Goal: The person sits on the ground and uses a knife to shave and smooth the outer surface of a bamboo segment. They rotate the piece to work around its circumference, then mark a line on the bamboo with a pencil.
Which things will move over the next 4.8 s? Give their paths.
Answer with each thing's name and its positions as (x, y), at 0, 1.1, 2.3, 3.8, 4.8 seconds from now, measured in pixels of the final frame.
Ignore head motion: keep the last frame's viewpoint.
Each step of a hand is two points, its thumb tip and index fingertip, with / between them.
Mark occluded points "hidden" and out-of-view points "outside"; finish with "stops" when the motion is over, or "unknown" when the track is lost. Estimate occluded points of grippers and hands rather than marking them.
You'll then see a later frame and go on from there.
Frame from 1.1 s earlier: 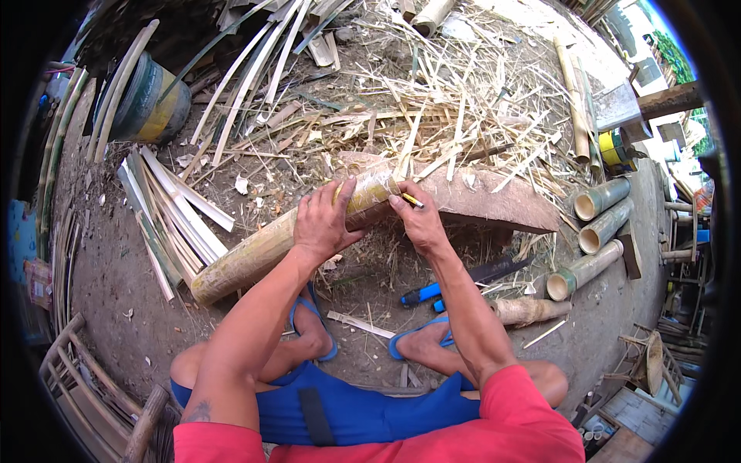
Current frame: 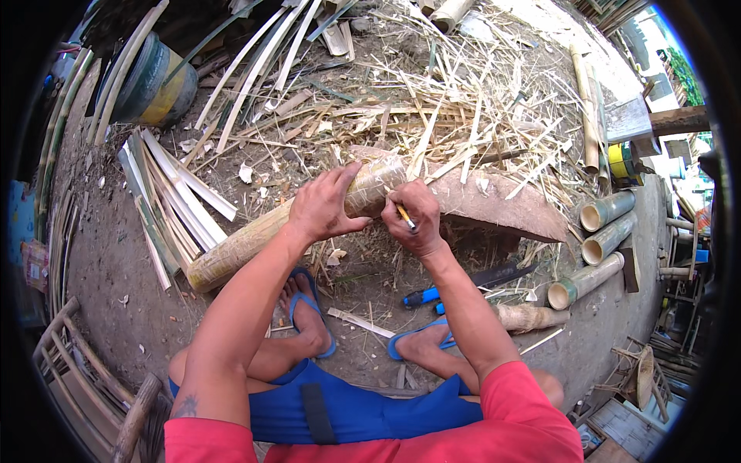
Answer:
left hand: (365, 221)/(356, 164) (366, 219)/(354, 163) (365, 222)/(355, 163) (359, 212)/(347, 157) (352, 233)/(360, 171)

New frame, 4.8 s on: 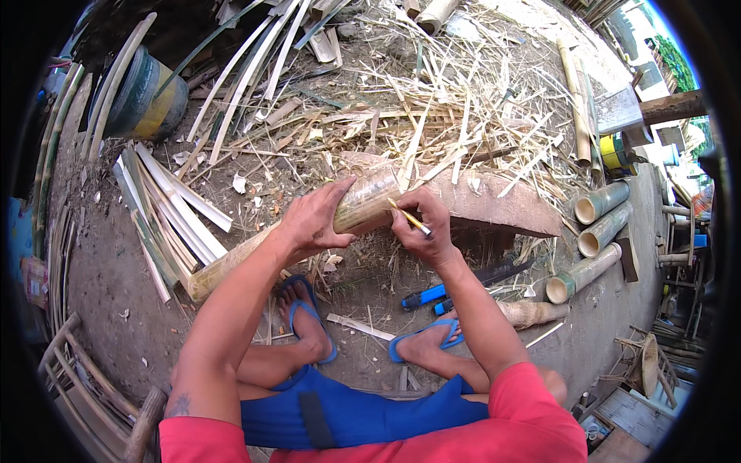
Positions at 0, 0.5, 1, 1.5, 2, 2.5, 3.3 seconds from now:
long thick bamboo segment: (294, 233) (293, 230) (295, 234) (358, 229) (487, 268) (281, 202) (291, 204)
yellow pencil: (410, 218) (402, 222) (423, 230) (414, 271) (414, 271) (414, 271) hidden
long knife with blue handle: (487, 284) (487, 284) (487, 284) (487, 284) (484, 289) (568, 266) hidden
left hand: (346, 238)/(351, 177) (350, 238)/(352, 179) (351, 240)/(352, 179) (385, 241)/(395, 149) (482, 294)/(517, 123) (306, 212)/(136, 107) (315, 224)/(212, 118)
right hand: (397, 212)/(402, 206) (390, 216)/(399, 217) (410, 222)/(417, 225) (442, 276)/(459, 288) (450, 286)/(452, 292) (480, 288)/(478, 269) (408, 387)/(425, 340)

